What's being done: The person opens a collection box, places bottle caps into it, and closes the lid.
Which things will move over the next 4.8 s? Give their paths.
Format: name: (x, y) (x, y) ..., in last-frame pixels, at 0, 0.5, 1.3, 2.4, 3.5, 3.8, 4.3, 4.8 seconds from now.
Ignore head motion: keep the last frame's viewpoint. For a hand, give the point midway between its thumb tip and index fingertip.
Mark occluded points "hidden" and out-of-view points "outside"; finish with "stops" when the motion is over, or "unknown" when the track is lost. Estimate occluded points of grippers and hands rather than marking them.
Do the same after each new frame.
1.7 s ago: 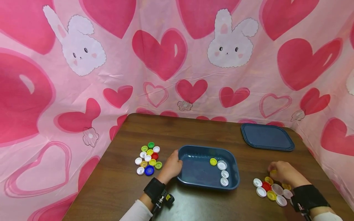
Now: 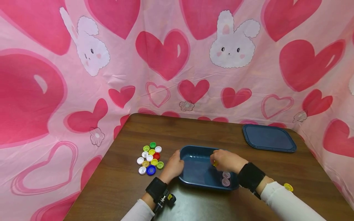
large yellow bottle cap: (215, 162) (214, 167) (217, 171) stops
white bottle cap: (258, 184) (258, 184) (258, 184) (258, 184) (256, 174) (246, 164) (222, 169) (220, 173)
right hand: (214, 170) (212, 172) (222, 157) (251, 179) (252, 176) (241, 169) (217, 176) (212, 183)

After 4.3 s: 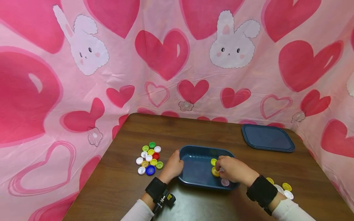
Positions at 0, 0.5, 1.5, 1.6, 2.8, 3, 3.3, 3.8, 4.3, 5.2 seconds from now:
white bottle cap: (221, 169) (219, 174) (215, 182) stops
right hand: (217, 176) (211, 183) (234, 163) (239, 161) (262, 180) (262, 180) (263, 181) (262, 176) (245, 162) (205, 161)

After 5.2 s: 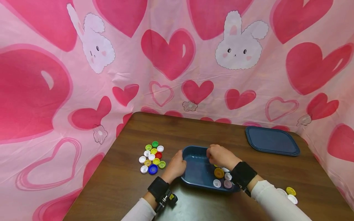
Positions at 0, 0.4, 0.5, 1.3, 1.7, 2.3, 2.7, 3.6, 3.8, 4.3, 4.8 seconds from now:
white bottle cap: (265, 196) (265, 196) (265, 196) (265, 196) (265, 196) (265, 196) (265, 196) (263, 196) (261, 186) (242, 165) (217, 167)
right hand: (208, 162) (204, 164) (204, 165) (207, 162) (223, 153) (252, 166) (259, 184) (258, 197) (256, 190) (236, 171) (213, 172)

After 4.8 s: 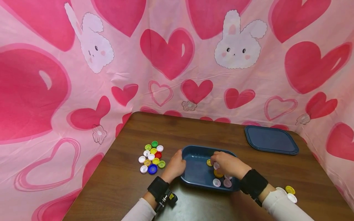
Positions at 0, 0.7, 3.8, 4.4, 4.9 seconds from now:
white bottle cap: (217, 166) (211, 176) stops

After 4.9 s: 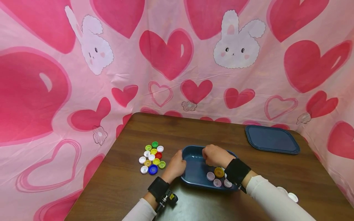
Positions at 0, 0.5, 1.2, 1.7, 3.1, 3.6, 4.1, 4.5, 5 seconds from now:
red bottle cap: (271, 193) (271, 193) (271, 193) (271, 193) (269, 193) (258, 171) (220, 162) (203, 163) (200, 167)
right hand: (204, 164) (199, 166) (212, 154) (254, 161) (264, 194) (254, 176) (216, 168) (200, 169) (197, 172)

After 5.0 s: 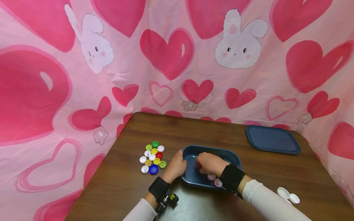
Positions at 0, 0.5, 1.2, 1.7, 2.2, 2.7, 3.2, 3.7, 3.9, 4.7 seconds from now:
large white bottle cap: (283, 193) (283, 193) (283, 193) (283, 193) (282, 193) (281, 190) (258, 168) (225, 162) (218, 163) (210, 166)
right hand: (198, 172) (202, 164) (248, 165) (276, 178) (276, 189) (276, 191) (253, 171) (220, 168) (214, 169) (206, 171)

